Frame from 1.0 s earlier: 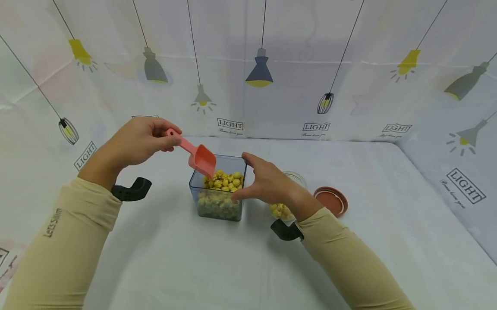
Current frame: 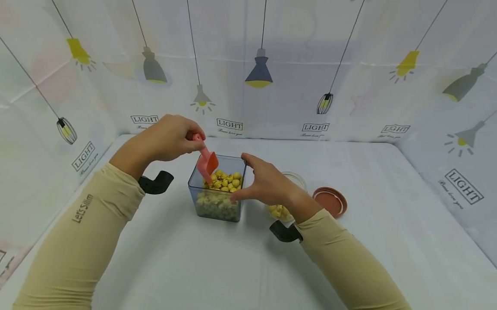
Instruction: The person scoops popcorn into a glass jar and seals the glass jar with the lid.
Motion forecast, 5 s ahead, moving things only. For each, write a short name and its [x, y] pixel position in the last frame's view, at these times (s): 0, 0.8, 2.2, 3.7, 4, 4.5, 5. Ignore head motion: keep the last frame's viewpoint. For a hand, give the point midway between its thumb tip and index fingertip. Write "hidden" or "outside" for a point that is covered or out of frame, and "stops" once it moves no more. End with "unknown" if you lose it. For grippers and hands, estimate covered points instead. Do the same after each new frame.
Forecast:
pink plastic scoop: [206, 161] [209, 167] [209, 172] stops
left hand: [211, 145] [212, 153] [202, 157] [204, 161] [203, 161] stops

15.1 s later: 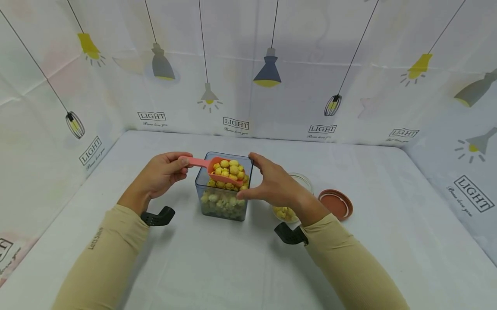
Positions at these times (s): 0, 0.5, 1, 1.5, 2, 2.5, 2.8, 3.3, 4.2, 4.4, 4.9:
pink plastic scoop: [215, 166] [215, 163] [219, 159] [233, 156] [252, 159] [266, 160] [272, 162] [275, 167] [278, 169] [278, 169] [274, 167]
scoopful of yellow popcorn: [229, 170] [228, 165] [234, 161] [247, 159] [265, 163] [279, 164] [283, 167] [285, 172] [291, 199] stops
left hand: [199, 158] [197, 154] [200, 151] [212, 149] [230, 148] [245, 147] [251, 147] [258, 151] [265, 153] [264, 153] [257, 149]
right hand: [249, 172] [253, 170] [275, 169] [299, 177] [305, 185] stops

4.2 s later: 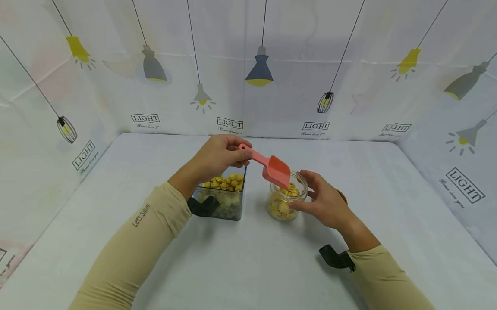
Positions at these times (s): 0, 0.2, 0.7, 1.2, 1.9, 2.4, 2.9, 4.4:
pink plastic scoop: [271, 168] [271, 168] [267, 166] [251, 158] [211, 158] [206, 161] [208, 163] [207, 168]
left hand: [258, 152] [257, 152] [250, 148] [231, 141] [191, 137] [195, 140] [200, 143] [211, 151]
right hand: [299, 186] [299, 186] [298, 186] [299, 177] [256, 172] [242, 170] stops

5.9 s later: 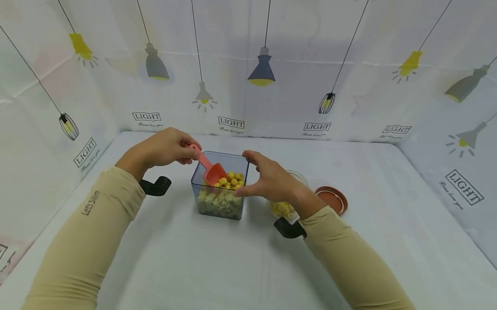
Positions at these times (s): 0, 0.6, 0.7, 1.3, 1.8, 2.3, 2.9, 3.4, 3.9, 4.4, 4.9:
pink plastic scoop: [211, 170] [214, 171] [214, 171] [220, 175] [220, 175] [220, 173] [219, 172] [215, 171] stops

